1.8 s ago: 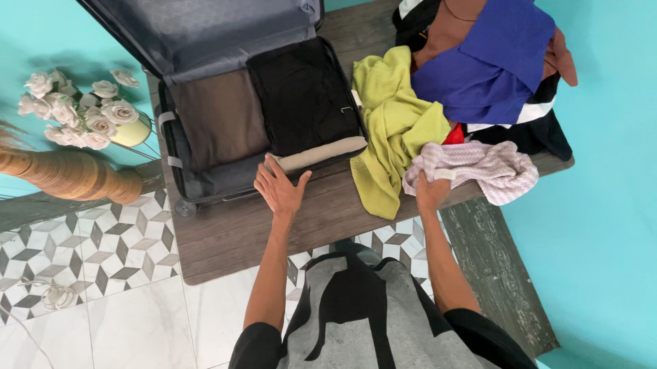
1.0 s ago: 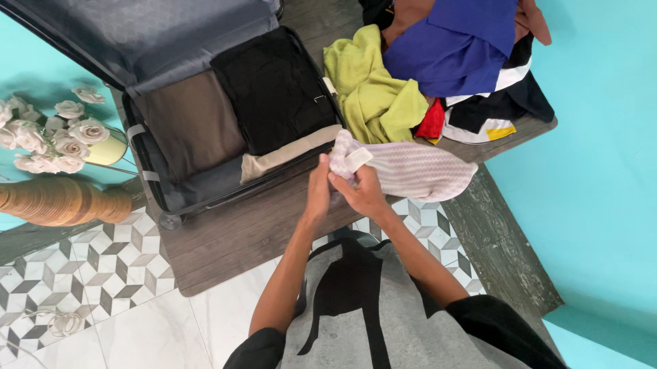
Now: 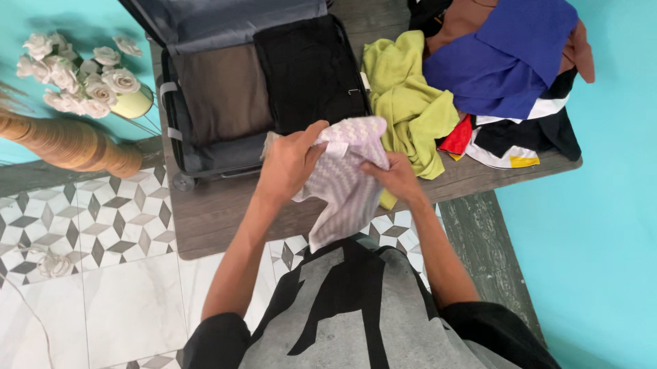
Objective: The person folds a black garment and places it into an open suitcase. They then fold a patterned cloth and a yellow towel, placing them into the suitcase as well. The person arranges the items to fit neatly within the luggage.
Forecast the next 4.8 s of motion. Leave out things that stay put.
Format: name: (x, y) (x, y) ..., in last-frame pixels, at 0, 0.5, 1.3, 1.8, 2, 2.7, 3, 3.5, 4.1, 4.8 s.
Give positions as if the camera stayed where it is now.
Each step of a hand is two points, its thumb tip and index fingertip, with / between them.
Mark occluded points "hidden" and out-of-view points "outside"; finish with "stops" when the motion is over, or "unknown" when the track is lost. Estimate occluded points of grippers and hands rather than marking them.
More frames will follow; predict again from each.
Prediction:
pink and white zigzag patterned cloth: (344, 176) (358, 164) (316, 123) (336, 146) (336, 148) (336, 148) (340, 143) (354, 139) (317, 97) (279, 42)
left hand: (327, 146)/(324, 123) (275, 197)/(273, 184) (192, 110)/(189, 98) (317, 114)/(312, 72) (315, 110)/(314, 92) (272, 106)/(249, 80) (293, 167)/(284, 168) (356, 186)/(360, 173) (243, 101)/(246, 93) (163, 0)/outside
right hand: (364, 168)/(364, 167) (407, 109)/(396, 113) (366, 78)/(360, 66) (327, 107)/(315, 91) (332, 119)/(326, 91) (367, 132)/(357, 134) (367, 103)/(353, 91) (382, 91)/(360, 63) (403, 15)/(389, 18) outside

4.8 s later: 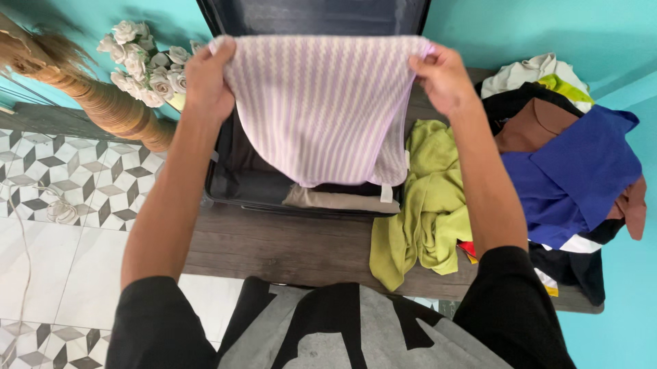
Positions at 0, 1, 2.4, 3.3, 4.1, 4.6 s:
pink and white zigzag patterned cloth: (323, 108) (331, 121) (333, 183) (336, 178) stops
left hand: (229, 44)/(233, 40) (268, 171)/(265, 161) (284, 248)/(276, 236) (278, 228)/(275, 224) (280, 156)/(269, 146) (272, 149)/(266, 145)
right hand: (413, 63)/(410, 53) (416, 156)/(409, 153) (408, 213)/(405, 216) (421, 211)/(421, 212) (374, 124)/(380, 111) (370, 125)/(378, 122)

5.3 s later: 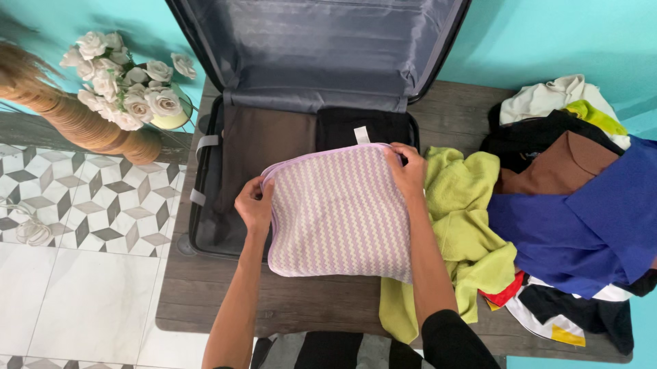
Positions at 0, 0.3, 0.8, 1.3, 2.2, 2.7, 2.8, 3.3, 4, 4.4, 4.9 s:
pink and white zigzag patterned cloth: (339, 212) (340, 213) (344, 216) (342, 222) (329, 268) (304, 305) (305, 307) (322, 277) (340, 220) (348, 192) (354, 156)
left hand: (271, 181)/(266, 180) (269, 182)/(265, 179) (264, 184)/(261, 178) (262, 191)/(261, 182) (217, 257)/(216, 250) (170, 296)/(169, 288) (173, 294)/(172, 286) (220, 250)/(212, 233) (251, 161)/(251, 156) (270, 110)/(274, 111) (286, 79)/(290, 80)
right hand: (387, 151)/(392, 148) (387, 149)/(392, 149) (388, 158)/(393, 155) (400, 187)/(403, 180) (455, 241)/(458, 230) (440, 285)/(437, 274) (440, 286)/(439, 275) (437, 256)/(442, 237) (448, 175)/(445, 173) (446, 125)/(441, 125) (438, 92)/(434, 94)

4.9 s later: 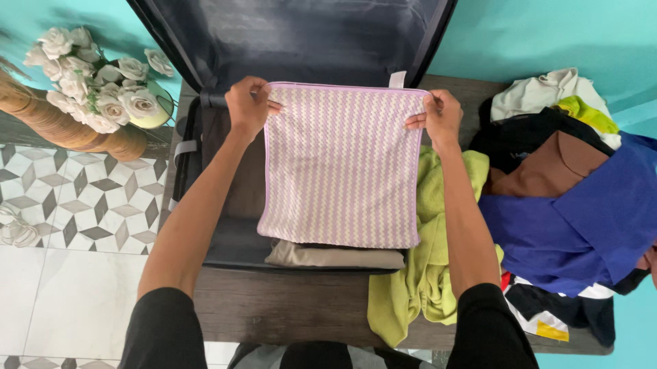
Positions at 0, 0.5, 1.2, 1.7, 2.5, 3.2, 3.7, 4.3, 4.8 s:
pink and white zigzag patterned cloth: (342, 164) (345, 155) (341, 170) (339, 183) (341, 190) (345, 191) (289, 172) (280, 174) (276, 177)
left hand: (267, 86)/(271, 87) (281, 89)/(278, 82) (267, 124)/(272, 117) (263, 193)/(263, 183) (269, 223)/(268, 215) (287, 165)/(283, 166) (216, 153)/(199, 129) (212, 170)/(208, 142) (251, 164)/(244, 143)
right hand: (427, 95)/(423, 97) (422, 100)/(426, 94) (432, 141)/(433, 132) (413, 205)/(417, 195) (411, 231)/(411, 219) (404, 180)/(411, 178) (357, 160)/(361, 156) (339, 173)/(343, 165) (338, 177)/(341, 165)

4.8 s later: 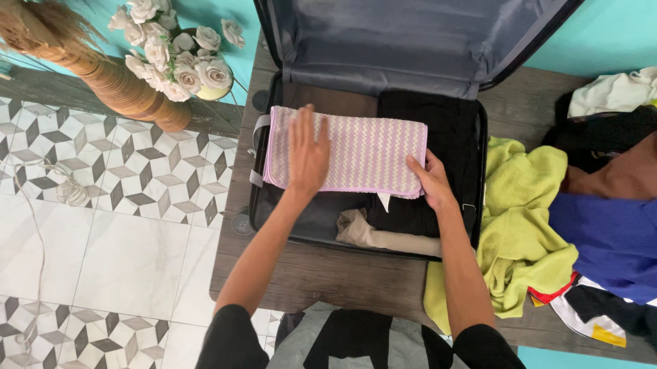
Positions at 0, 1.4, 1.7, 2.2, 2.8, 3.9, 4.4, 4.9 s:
pink and white zigzag patterned cloth: (346, 153) (320, 149) (318, 140) (312, 149) (314, 159) (327, 145) (322, 155) (323, 157)
left hand: (325, 138)/(323, 115) (311, 122)/(326, 110) (306, 131)/(303, 129) (286, 137)/(271, 118) (290, 154)/(281, 128) (311, 155)/(297, 133) (307, 148)/(296, 126) (307, 159)/(289, 124)
right hand: (408, 158)/(409, 147) (342, 149)/(355, 117) (296, 164)/(307, 126) (333, 149)/(351, 137) (326, 163)/(338, 146) (346, 166)/(349, 150) (349, 160)/(348, 159) (343, 158)/(367, 146)

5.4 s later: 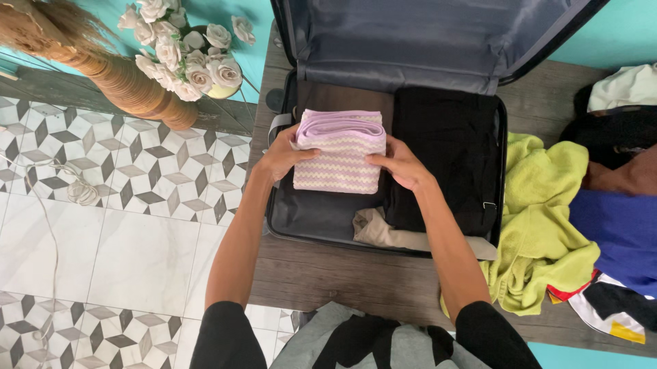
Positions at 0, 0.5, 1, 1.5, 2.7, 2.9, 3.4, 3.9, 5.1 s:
pink and white zigzag patterned cloth: (339, 152) (341, 173) (343, 179) (328, 194) (324, 224) (324, 222) (326, 223) (312, 209) (311, 211)
left hand: (320, 155)/(321, 129) (317, 172)/(320, 170) (310, 184)/(319, 184) (306, 210)/(317, 172) (328, 213)/(336, 184) (321, 227)/(329, 187) (306, 218)/(334, 207) (344, 233)/(361, 215) (373, 223)/(363, 219)
right hand: (366, 161)/(366, 137) (372, 174)/(362, 165) (381, 171)/(364, 175) (350, 209)/(342, 175) (328, 231)/(328, 197) (337, 236)/(330, 199) (348, 230)/(334, 209) (370, 246)/(364, 225) (397, 228)/(411, 191)

